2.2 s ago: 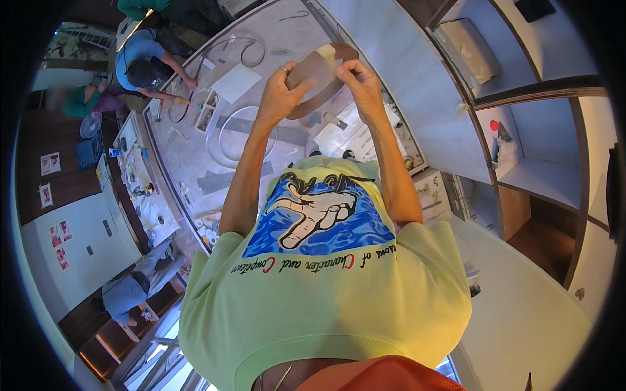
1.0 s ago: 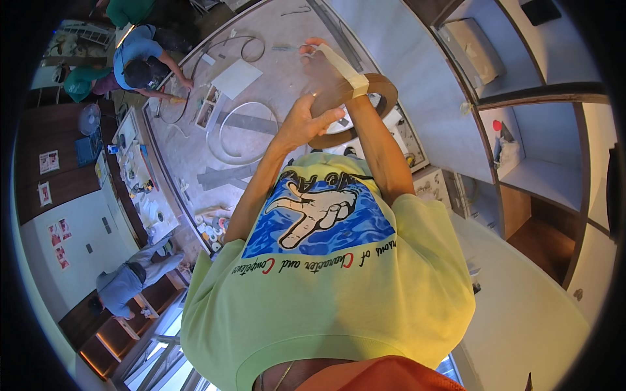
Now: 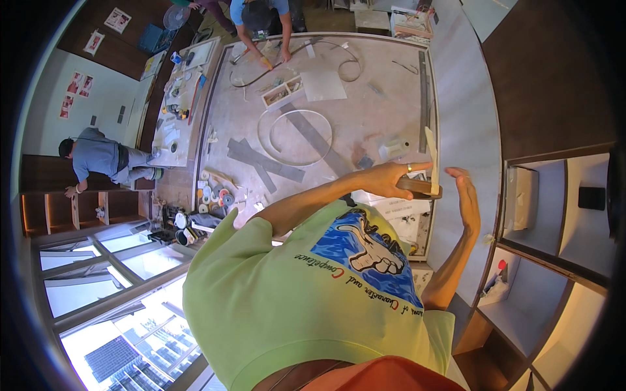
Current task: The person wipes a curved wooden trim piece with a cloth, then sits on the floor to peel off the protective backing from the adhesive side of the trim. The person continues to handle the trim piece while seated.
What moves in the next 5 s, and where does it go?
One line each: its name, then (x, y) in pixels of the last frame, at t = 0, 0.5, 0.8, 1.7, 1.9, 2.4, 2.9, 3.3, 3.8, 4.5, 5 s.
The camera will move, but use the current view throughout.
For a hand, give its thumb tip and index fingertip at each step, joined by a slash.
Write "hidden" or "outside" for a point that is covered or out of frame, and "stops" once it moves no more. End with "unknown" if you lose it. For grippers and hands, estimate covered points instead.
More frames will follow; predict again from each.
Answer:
brown edge banding trim roll: (419, 186) (397, 181) (397, 162) (397, 125) (401, 142) (399, 184) (400, 190) (402, 194) (396, 181) (397, 178) (384, 190)
strip of beige masking tape: (432, 159) (457, 152) (442, 158) (385, 156) (380, 166) (416, 187) (412, 191) (413, 193) (409, 174) (408, 171) (395, 174)
left hand: (408, 200)/(429, 166) (407, 180)/(411, 157) (393, 148)/(392, 138) (389, 113)/(385, 99) (395, 136)/(394, 117) (395, 197)/(401, 177) (390, 197)/(399, 180) (393, 201)/(400, 185) (399, 195)/(392, 176) (401, 191)/(392, 174) (387, 192)/(380, 177)
right hand: (455, 177)/(447, 175) (444, 160)/(442, 160) (431, 163)/(432, 160) (416, 192)/(418, 180) (449, 153)/(453, 143) (400, 174)/(388, 175) (433, 157)/(436, 146) (578, 185)/(581, 206) (586, 185)/(585, 214) stops

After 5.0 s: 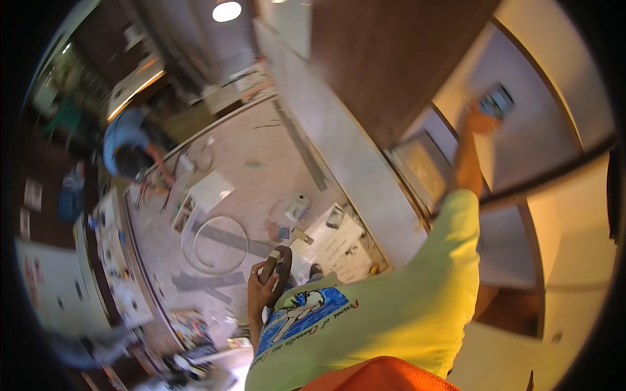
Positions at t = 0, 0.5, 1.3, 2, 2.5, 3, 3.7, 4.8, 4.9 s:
brown edge banding trim roll: (276, 274) (270, 262) (222, 272) (202, 250) (195, 243) (195, 257) (216, 261) (225, 250) (224, 253)
strip of beige masking tape: (276, 255) (277, 253) (234, 265) (214, 234) (244, 248) (203, 259) (233, 251) (222, 248) (222, 250)
left hand: (277, 275)/(267, 265) (269, 273)/(264, 255) (218, 285)/(217, 268) (190, 244)/(193, 236) (177, 241)/(178, 234) (194, 266)/(188, 250) (213, 276)/(213, 255) (213, 268)/(214, 249) (213, 269)/(214, 250)
right hand: (477, 102)/(502, 120) (405, 154)/(414, 150) (225, 256)/(227, 259) (217, 251)/(212, 246) (256, 261)/(241, 257) (212, 247)/(199, 221) (233, 259)/(222, 246) (233, 240)/(233, 242) (234, 241)/(235, 243)

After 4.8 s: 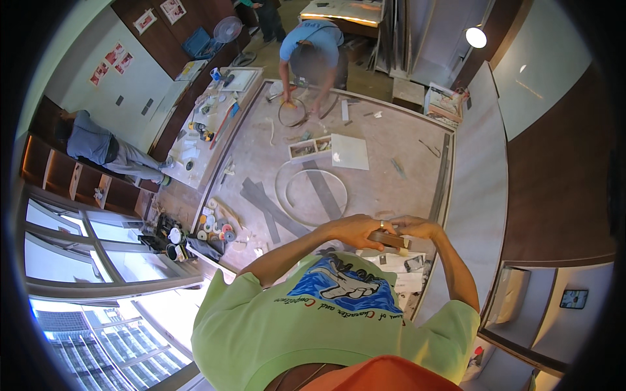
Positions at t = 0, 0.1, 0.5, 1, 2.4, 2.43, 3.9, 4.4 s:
brown edge banding trim roll: (387, 239) (385, 241) (382, 247) (385, 249) (375, 214) (375, 213) (379, 191) (384, 205)
strip of beige masking tape: (405, 244) (403, 245) (399, 255) (402, 257) (402, 190) (403, 189) (393, 191) (388, 214)
left hand: (382, 252)/(394, 237) (380, 252)/(392, 237) (374, 257)/(387, 244) (377, 261)/(390, 247) (376, 211)/(373, 196) (376, 212)/(373, 196) (381, 195)/(379, 178) (382, 214)/(383, 195)
right hand: (393, 235)/(384, 233) (393, 236)/(384, 235) (388, 245)/(379, 246) (389, 240)/(380, 232) (403, 197)/(415, 184) (404, 197)/(415, 184) (416, 192)/(420, 183) (398, 206)/(404, 190)

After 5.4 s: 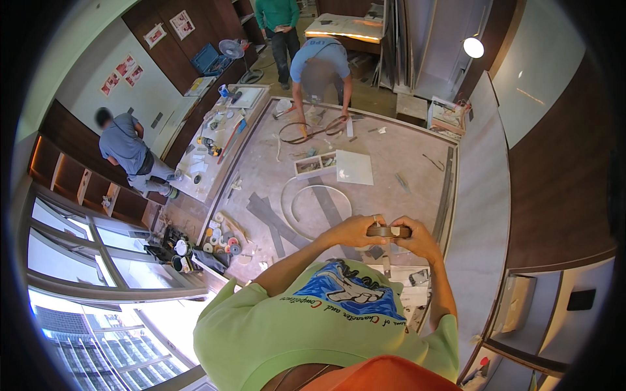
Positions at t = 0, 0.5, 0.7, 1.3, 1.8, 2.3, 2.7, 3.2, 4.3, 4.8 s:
brown edge banding trim roll: (388, 232) (389, 232) (389, 229) (394, 232) (392, 238) (395, 245) (395, 245) (389, 248) (388, 250) (392, 253)
strip of beige masking tape: (395, 232) (397, 231) (399, 227) (380, 246) (384, 249) (382, 257) (401, 241) (417, 214) (441, 197) (519, 251)
left hand: (384, 242)/(383, 227) (389, 241)/(381, 228) (391, 238)/(383, 226) (393, 237)/(385, 227) (391, 241)/(386, 230) (392, 250)/(388, 236) (392, 251)/(388, 235) (390, 249)/(385, 238) (395, 246)/(390, 240) (401, 249)/(396, 245)
right hand: (393, 242)/(393, 228) (391, 242)/(392, 227) (396, 235)/(397, 222) (401, 232)/(408, 215) (406, 248)/(412, 224) (409, 229)/(396, 222) (396, 233)/(391, 220) (417, 212)/(424, 197) (451, 197)/(464, 179) (520, 260)/(542, 249)

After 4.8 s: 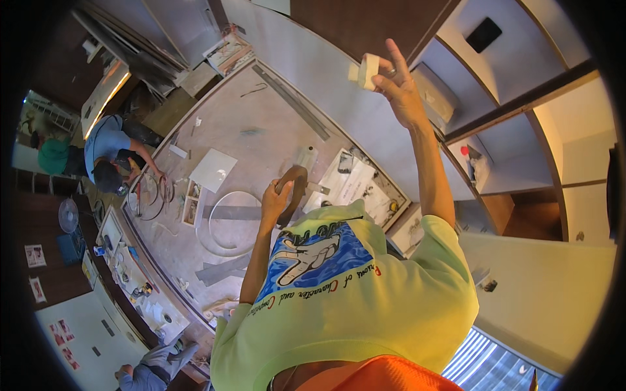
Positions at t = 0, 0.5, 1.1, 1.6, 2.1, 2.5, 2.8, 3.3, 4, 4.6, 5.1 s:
brown edge banding trim roll: (291, 194) (312, 171) (301, 195) (279, 177) (284, 196) (293, 193) (306, 194) (305, 200) (309, 198) (286, 191) (267, 229)
strip of beige masking tape: (366, 72) (347, 124) (306, 162) (311, 175) (380, 156) (480, 95) (487, 96) (448, 57) (458, 80) (449, 78) (449, 78)
left hand: (290, 184)/(286, 185) (307, 160)/(309, 151) (300, 174)/(303, 174) (299, 179)/(295, 176) (285, 188)/(284, 188) (297, 187)/(296, 187) (309, 188)/(309, 188) (309, 198)/(309, 198) (313, 196)/(312, 192) (267, 198)/(254, 190) (246, 233)/(237, 228)
right hand: (375, 77)/(387, 46) (350, 117)/(338, 99) (306, 161)/(291, 144) (325, 182)/(310, 166) (420, 146)/(413, 131) (506, 111)/(510, 103) (499, 84)/(502, 74) (463, 35)/(458, 28) (476, 67)/(478, 60) (332, 167)/(331, 169) (289, 212)/(290, 218)

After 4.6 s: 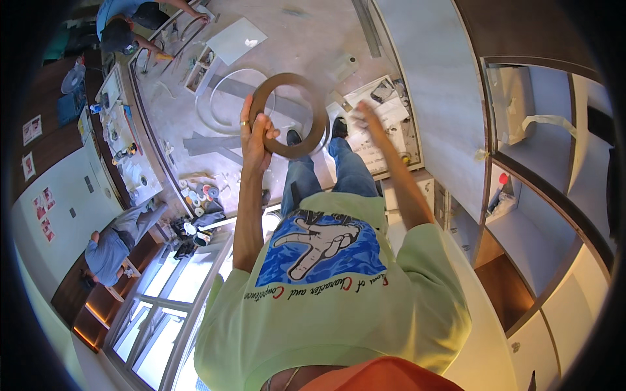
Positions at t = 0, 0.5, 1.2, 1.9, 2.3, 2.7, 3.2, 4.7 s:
brown edge banding trim roll: (289, 115) (257, 137) (255, 127) (258, 105) (262, 88) (277, 87) (287, 85) (283, 43)
left hand: (261, 117)/(250, 99) (229, 139)/(223, 128) (237, 131)/(234, 134) (258, 136)/(247, 131) (277, 150)/(272, 145) (255, 123)/(252, 119) (296, 61)/(298, 59) (283, 60)/(287, 60)
right hand: (362, 103)/(360, 101) (292, 123)/(291, 129) (317, 102)/(315, 105) (297, 49)/(295, 46) (293, 53)/(288, 50) (288, 67)/(281, 64) (295, 77)/(292, 73) (389, 44)/(393, 41)

